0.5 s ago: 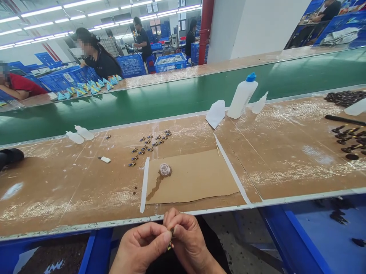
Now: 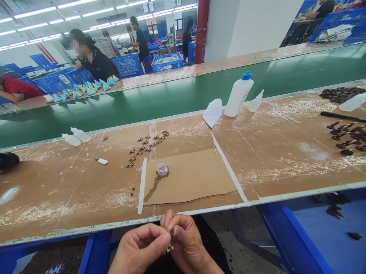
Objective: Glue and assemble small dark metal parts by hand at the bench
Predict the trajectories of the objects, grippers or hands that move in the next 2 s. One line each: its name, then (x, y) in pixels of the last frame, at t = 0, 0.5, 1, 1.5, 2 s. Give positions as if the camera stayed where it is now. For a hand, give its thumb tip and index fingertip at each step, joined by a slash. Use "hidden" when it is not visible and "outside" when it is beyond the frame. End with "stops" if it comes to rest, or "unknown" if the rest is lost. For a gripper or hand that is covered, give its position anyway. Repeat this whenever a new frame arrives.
small dark and gold metal part: (169, 247) (151, 203) (156, 169) (162, 166) (162, 165)
tiny dark round part: (172, 233) (182, 207) (179, 178) stops
left hand: (171, 234)/(168, 243) (149, 203)/(146, 200) (155, 169)/(152, 169) (161, 167)/(160, 168) (161, 166)/(159, 168)
right hand: (175, 231)/(172, 235) (186, 207)/(182, 206) (180, 177)/(177, 179) stops

